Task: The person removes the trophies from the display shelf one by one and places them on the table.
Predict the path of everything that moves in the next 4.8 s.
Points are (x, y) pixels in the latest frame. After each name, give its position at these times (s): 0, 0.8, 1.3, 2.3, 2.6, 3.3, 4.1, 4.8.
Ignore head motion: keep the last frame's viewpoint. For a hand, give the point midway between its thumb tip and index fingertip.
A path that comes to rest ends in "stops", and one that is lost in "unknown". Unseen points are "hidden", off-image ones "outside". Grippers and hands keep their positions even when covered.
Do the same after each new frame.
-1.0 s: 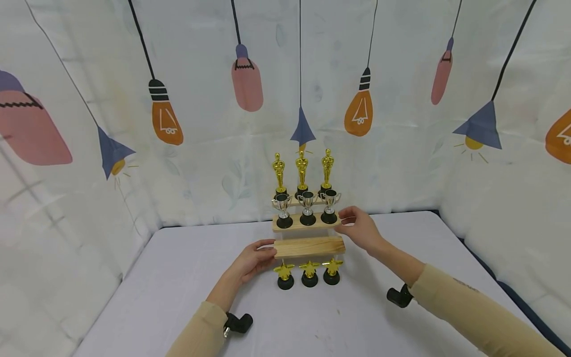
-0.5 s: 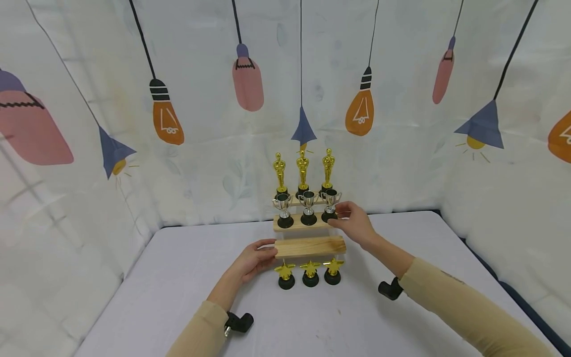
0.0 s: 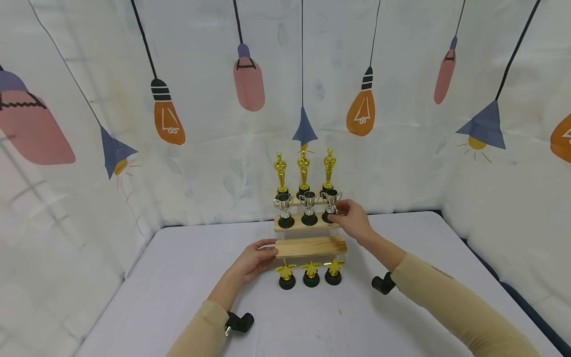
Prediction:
silver cup trophy: (330, 206) (331, 208) (333, 211) (335, 223) (334, 229) (326, 248) (311, 268) (299, 285)
right hand: (325, 212) (322, 214) (324, 217) (327, 231) (325, 237) (316, 258) (301, 279) (289, 295)

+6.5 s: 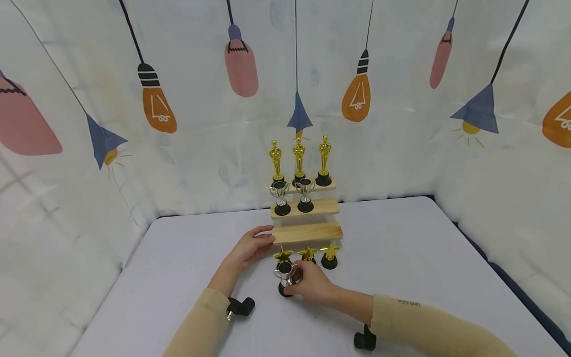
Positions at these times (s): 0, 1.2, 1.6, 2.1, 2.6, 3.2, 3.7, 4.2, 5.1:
right hand: (276, 290) (281, 281) (293, 275) (298, 254) (303, 223) (304, 205) (299, 203) (297, 205) (297, 208)

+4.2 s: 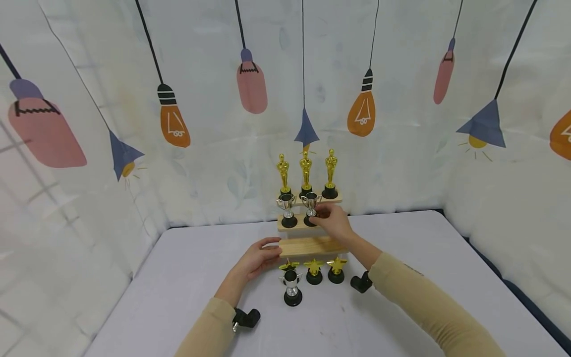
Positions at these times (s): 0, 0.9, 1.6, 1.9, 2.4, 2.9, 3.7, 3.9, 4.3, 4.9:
silver cup trophy: (311, 209) (312, 211) (317, 216) (317, 220) (318, 231) (319, 239) (320, 259) (319, 266) (319, 277) (319, 286)
right hand: (303, 216) (303, 218) (308, 223) (308, 227) (309, 238) (309, 248) (309, 270) (309, 276) (309, 287) (310, 296)

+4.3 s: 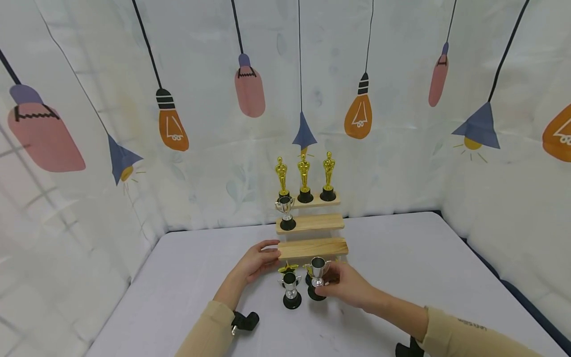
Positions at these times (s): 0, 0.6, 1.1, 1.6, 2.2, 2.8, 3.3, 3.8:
right hand: (308, 289) (309, 298) (309, 299) (307, 295) (309, 294) (320, 283) (323, 266) (309, 242)

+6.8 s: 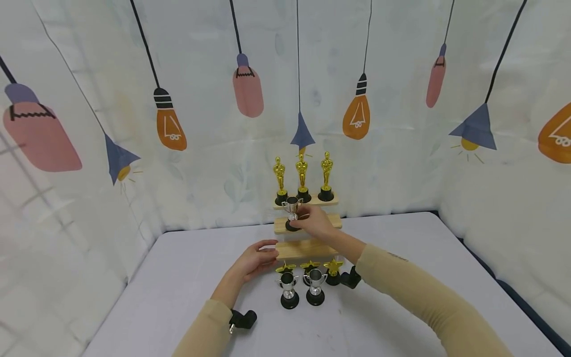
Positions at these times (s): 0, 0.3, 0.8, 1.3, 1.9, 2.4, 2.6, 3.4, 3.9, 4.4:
silver cup trophy: (293, 213) (297, 216) (304, 222) (315, 229) (333, 240) (345, 255) (347, 263) (342, 285) stops
right hand: (283, 220) (287, 222) (295, 229) (306, 238) (323, 250) (335, 264) (337, 272) (334, 295) stops

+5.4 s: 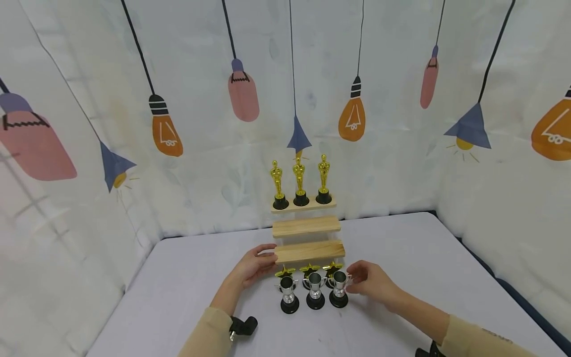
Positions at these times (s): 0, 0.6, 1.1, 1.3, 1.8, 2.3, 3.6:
right hand: (340, 285) (348, 247) (337, 223) (332, 215) (324, 197) (319, 190) (314, 192)

